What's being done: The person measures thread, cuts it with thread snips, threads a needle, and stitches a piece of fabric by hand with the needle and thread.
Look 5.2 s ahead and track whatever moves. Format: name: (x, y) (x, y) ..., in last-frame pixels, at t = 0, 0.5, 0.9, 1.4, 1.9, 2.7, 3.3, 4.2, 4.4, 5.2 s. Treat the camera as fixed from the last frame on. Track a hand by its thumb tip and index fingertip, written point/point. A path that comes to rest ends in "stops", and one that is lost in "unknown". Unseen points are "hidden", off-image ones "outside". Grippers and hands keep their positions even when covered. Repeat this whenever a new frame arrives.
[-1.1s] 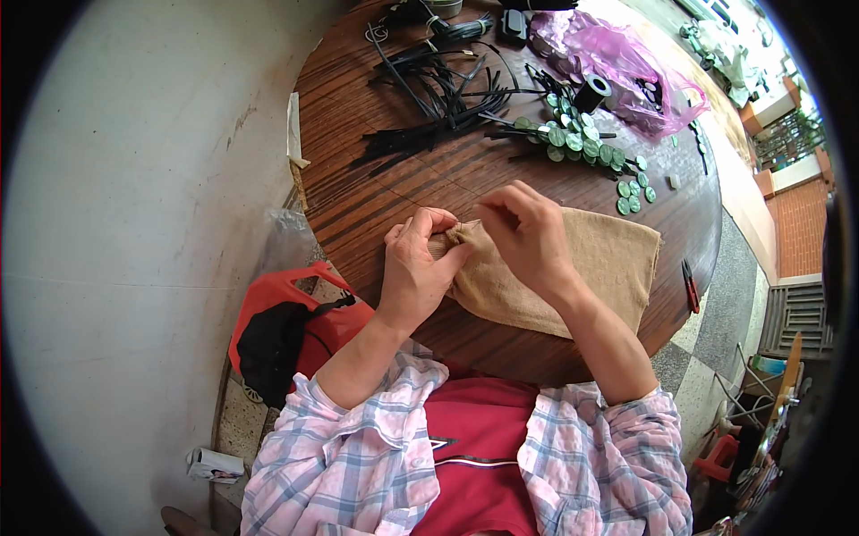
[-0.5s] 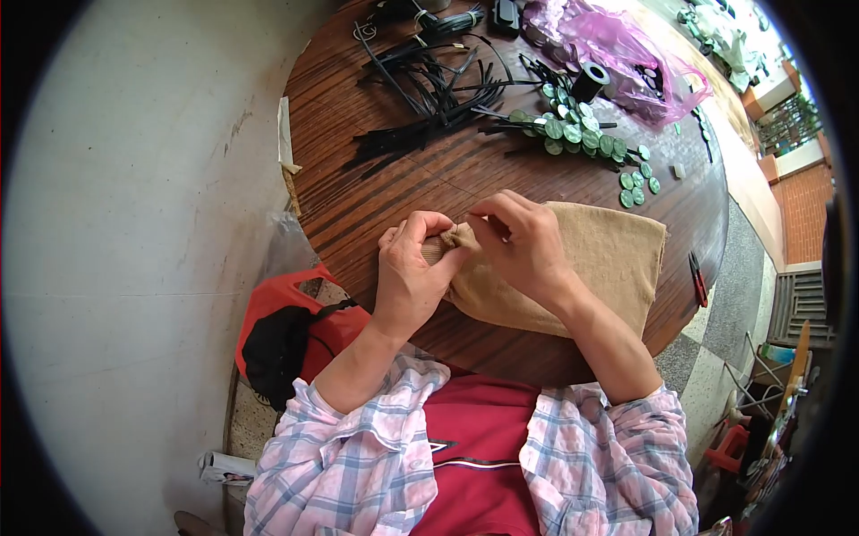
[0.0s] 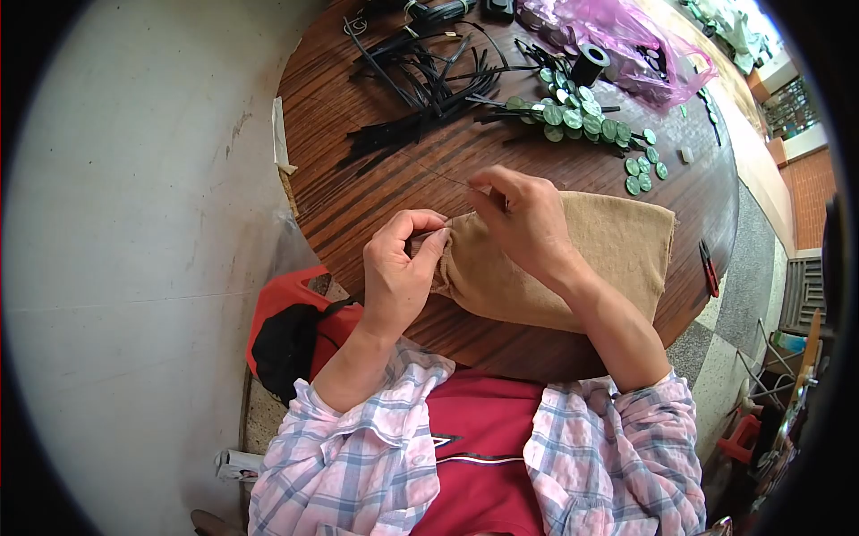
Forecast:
sewing needle: (464, 185) (463, 230) (442, 222) (445, 224) (539, 204) (577, 339) (607, 356) (691, 391) hidden hidden
thin black thread: (432, 172) (436, 208) (435, 197) (438, 190) (489, 215) (571, 334) (593, 364) (681, 393) hidden hidden
left hand: (442, 233)/(439, 227) (428, 228)/(431, 228) (428, 224)/(434, 222) (444, 250)/(423, 218) (446, 247)/(425, 220) (567, 344)/(572, 307) (576, 373)/(574, 374) (661, 401)/(672, 388) (677, 406)/(694, 384) (650, 425)/(649, 426)
right hand: (479, 196)/(481, 187) (481, 237)/(485, 233) (459, 229)/(458, 223) (461, 227)/(460, 221) (544, 214)/(546, 208) (585, 346)/(581, 341) (613, 362)/(614, 357) (694, 395)/(691, 393) (683, 401)/(680, 398) (672, 382)/(674, 383)

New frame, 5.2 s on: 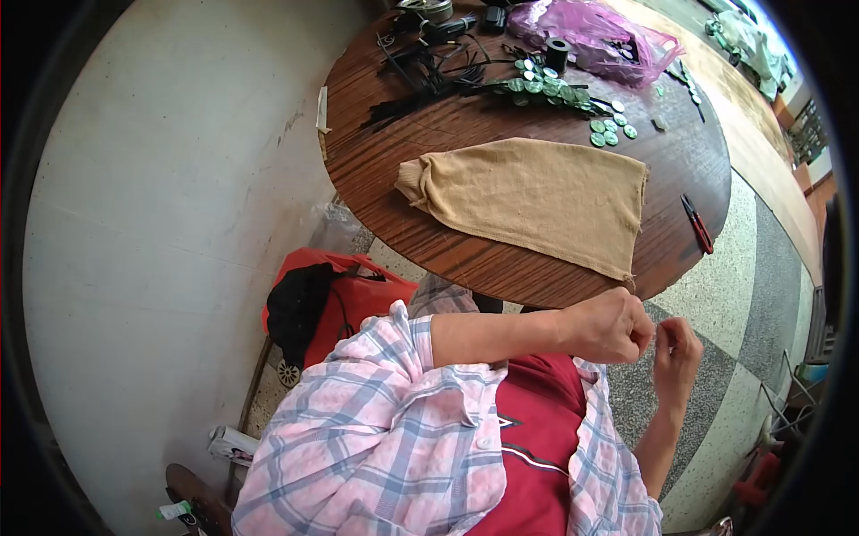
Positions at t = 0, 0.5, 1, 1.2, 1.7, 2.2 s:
left hand: (631, 349)/(633, 354) (613, 359)/(623, 358) (567, 318)/(575, 312) (529, 285)/(534, 277) (392, 207)/(394, 197) (310, 108)/(305, 95)
right hand: (664, 329)/(667, 329) (736, 359)/(734, 358) (592, 169)/(594, 165) (578, 160)/(578, 157) (571, 164)/(574, 162) (569, 165)/(570, 161)

